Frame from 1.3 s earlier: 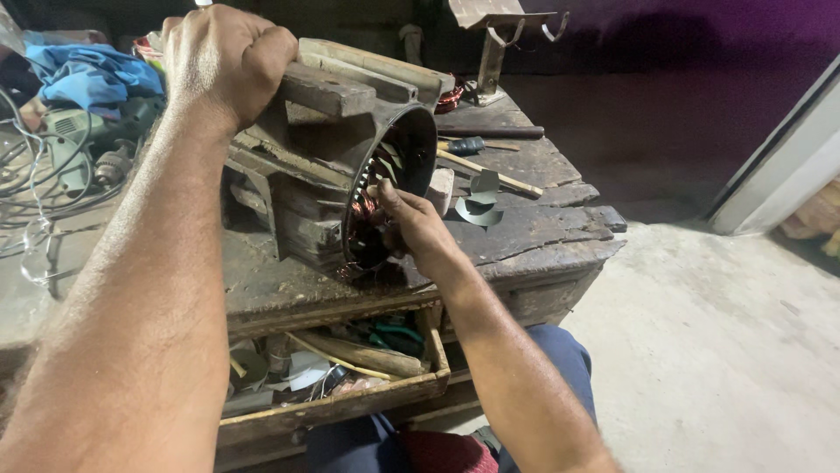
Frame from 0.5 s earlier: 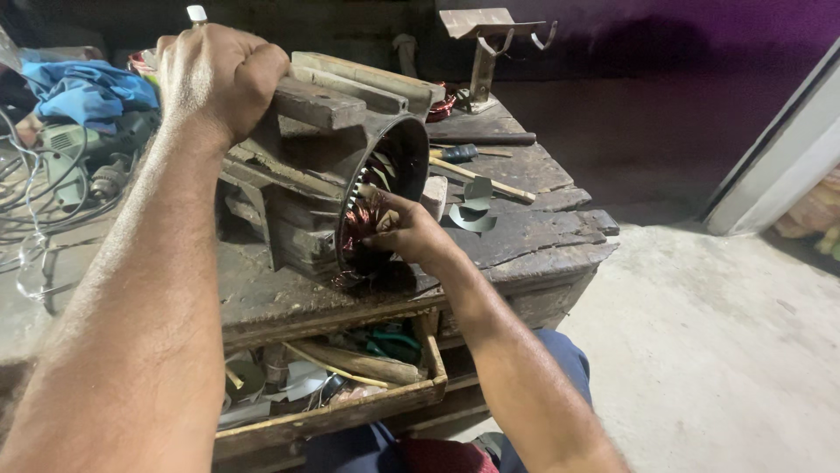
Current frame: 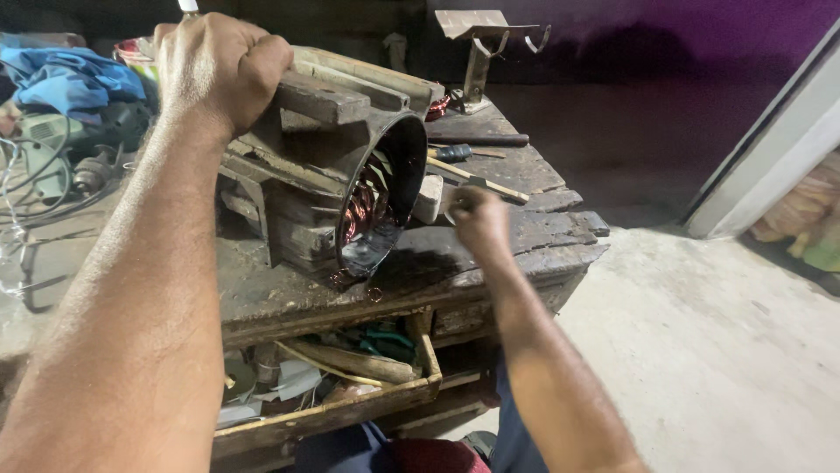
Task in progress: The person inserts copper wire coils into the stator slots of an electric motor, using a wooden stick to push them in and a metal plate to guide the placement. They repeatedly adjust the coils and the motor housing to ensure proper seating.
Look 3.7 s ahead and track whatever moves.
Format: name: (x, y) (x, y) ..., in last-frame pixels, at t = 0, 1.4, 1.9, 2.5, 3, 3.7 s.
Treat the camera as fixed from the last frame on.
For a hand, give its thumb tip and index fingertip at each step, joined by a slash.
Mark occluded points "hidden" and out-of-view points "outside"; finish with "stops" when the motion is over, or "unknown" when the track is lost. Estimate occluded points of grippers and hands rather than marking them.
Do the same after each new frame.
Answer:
curved grey-green insulation paper piece: (453, 213) (398, 210) (372, 205) (371, 211) stops
left hand: (270, 54)/(270, 72) (274, 56)/(270, 87) (272, 50)/(269, 85) (273, 50)/(267, 90) (270, 45)/(270, 53) (265, 55)/(259, 75)
right hand: (446, 209)/(442, 199) (412, 220)/(413, 217) (392, 206)/(392, 203) (368, 209)/(370, 199) (386, 217)/(381, 215) (369, 225)/(373, 233)

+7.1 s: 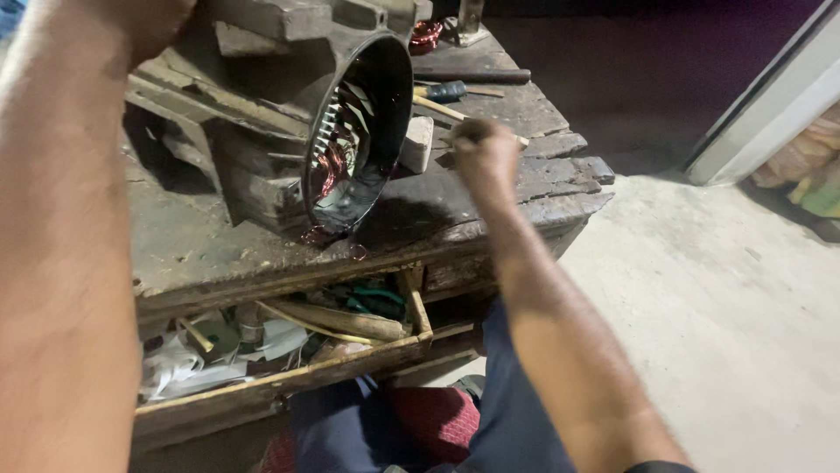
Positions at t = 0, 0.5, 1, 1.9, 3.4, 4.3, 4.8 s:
grey electric motor housing with copper windings: hidden (286, 106) (278, 83) (221, 109) (203, 114) (212, 116) (207, 112)
curved grey-green insulation paper piece: hidden (468, 140) (403, 189) (354, 200) (329, 175) (336, 179) (334, 200)
right hand: (458, 139)/(451, 134) (483, 147)/(489, 137) (421, 196)/(409, 182) (380, 188)/(384, 180) (356, 182)/(353, 174) (363, 188)/(354, 165) (347, 168)/(347, 164)

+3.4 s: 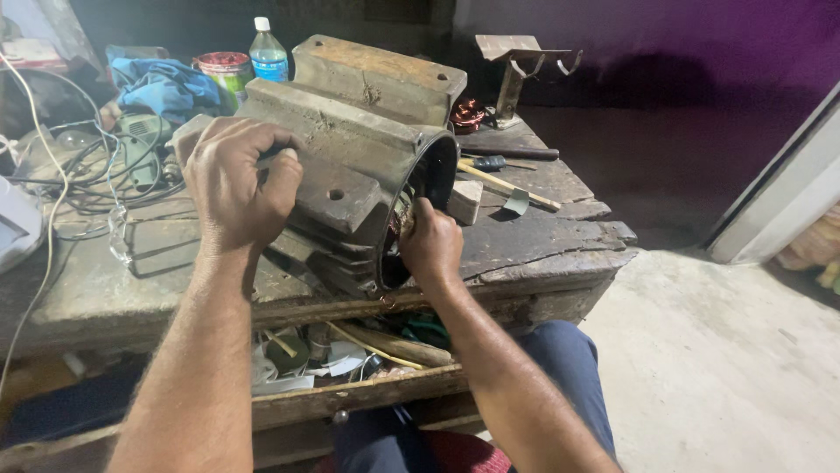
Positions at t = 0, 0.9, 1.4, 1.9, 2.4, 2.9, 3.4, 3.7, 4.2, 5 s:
grey electric motor housing with copper windings: (344, 160) (349, 162) (345, 159) (348, 155) (352, 152) (363, 159) (359, 157) (356, 164) (361, 142) (348, 157)
curved grey-green insulation paper piece: (404, 210) (407, 214) (406, 230) (404, 236) (409, 236) (408, 238) (405, 235) (402, 236) (405, 223) (403, 237)
right hand: (418, 219)/(417, 213) (422, 225)/(416, 206) (412, 208)/(411, 205) (418, 219)/(410, 215) (407, 228)/(408, 237) (403, 232)/(406, 238) (410, 234)/(407, 235) (411, 231)/(404, 236) (419, 222)/(409, 227) (401, 228)/(405, 237)

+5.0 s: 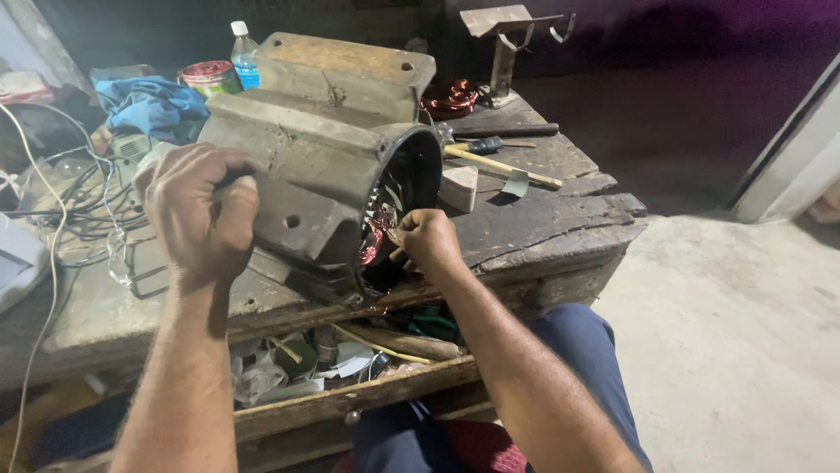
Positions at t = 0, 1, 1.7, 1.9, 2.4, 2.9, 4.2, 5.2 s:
curved grey-green insulation paper piece: (395, 238) (397, 226) (401, 234) (401, 215) hidden hidden hidden hidden
left hand: (246, 187)/(254, 177) (257, 197)/(269, 185) (255, 170)/(257, 155) (253, 172)/(256, 156) (247, 173)/(258, 159) (248, 173)/(255, 160) (254, 171)/(258, 159) (237, 136)/(259, 142)
right hand: (393, 229)/(397, 238) (394, 221)/(401, 222) (397, 227)/(408, 218) (408, 218)/(391, 187) (414, 195)/(412, 189) (406, 237)/(406, 215) (384, 221)/(393, 197) (523, 205)/(531, 175)

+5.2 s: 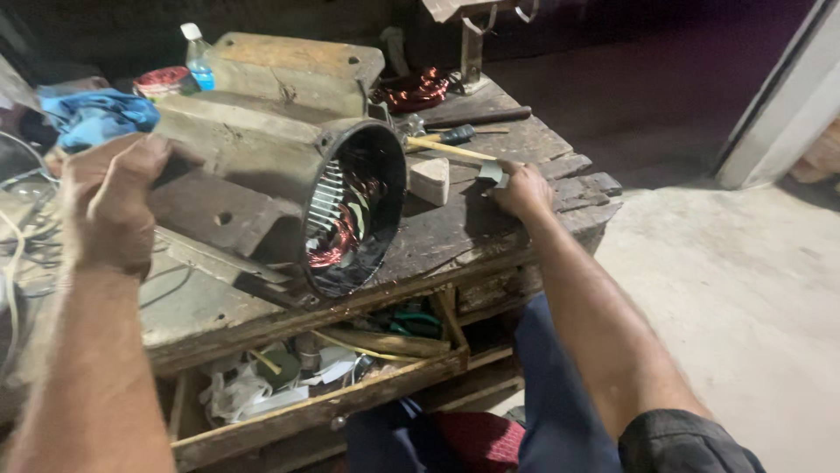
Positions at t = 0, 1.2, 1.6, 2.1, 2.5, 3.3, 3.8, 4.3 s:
grey electric motor housing with copper windings: (262, 168) (261, 184) (257, 187) (256, 176) (255, 177) (251, 180) (263, 177) (247, 185)
curved grey-green insulation paper piece: (492, 172) (391, 238) (378, 253) (383, 253) (377, 262) (347, 246) (365, 238) hidden
left hand: (159, 154)/(191, 158) (151, 167)/(175, 169) (146, 170)/(173, 175) (135, 169)/(159, 168) (130, 171)/(161, 167) (128, 175)/(164, 170) (141, 167)/(160, 168) (133, 167)/(163, 174)
right hand: (494, 195)/(500, 164) (402, 243)/(396, 223) (388, 233)/(384, 233) (394, 239)/(383, 239) (387, 241)/(379, 245) (353, 222)/(345, 211) (382, 230)/(372, 215) (350, 222)/(351, 216)

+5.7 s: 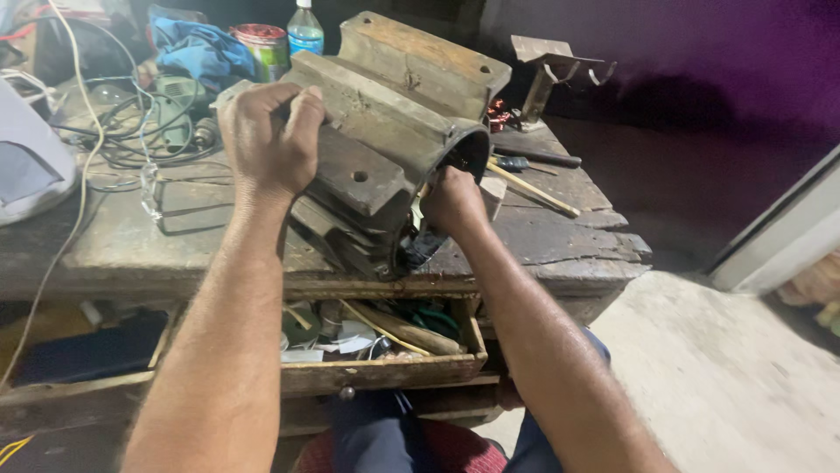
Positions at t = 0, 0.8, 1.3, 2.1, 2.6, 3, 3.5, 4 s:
curved grey-green insulation paper piece: (419, 210) (410, 230) (416, 229) (414, 224) hidden hidden hidden hidden
left hand: (310, 96)/(320, 115) (288, 99)/(287, 106) (290, 108)/(297, 113) (306, 100)/(306, 114) (296, 102)/(308, 115) (298, 107)/(310, 113) (307, 102)/(317, 106) (310, 104)/(321, 109)
right hand: (431, 193)/(431, 186) (408, 227)/(415, 240) (413, 231)/(416, 238) (422, 222)/(416, 228) (415, 221)/(410, 226) (426, 237)/(434, 229) (432, 206)/(429, 202) (418, 233)/(437, 199)

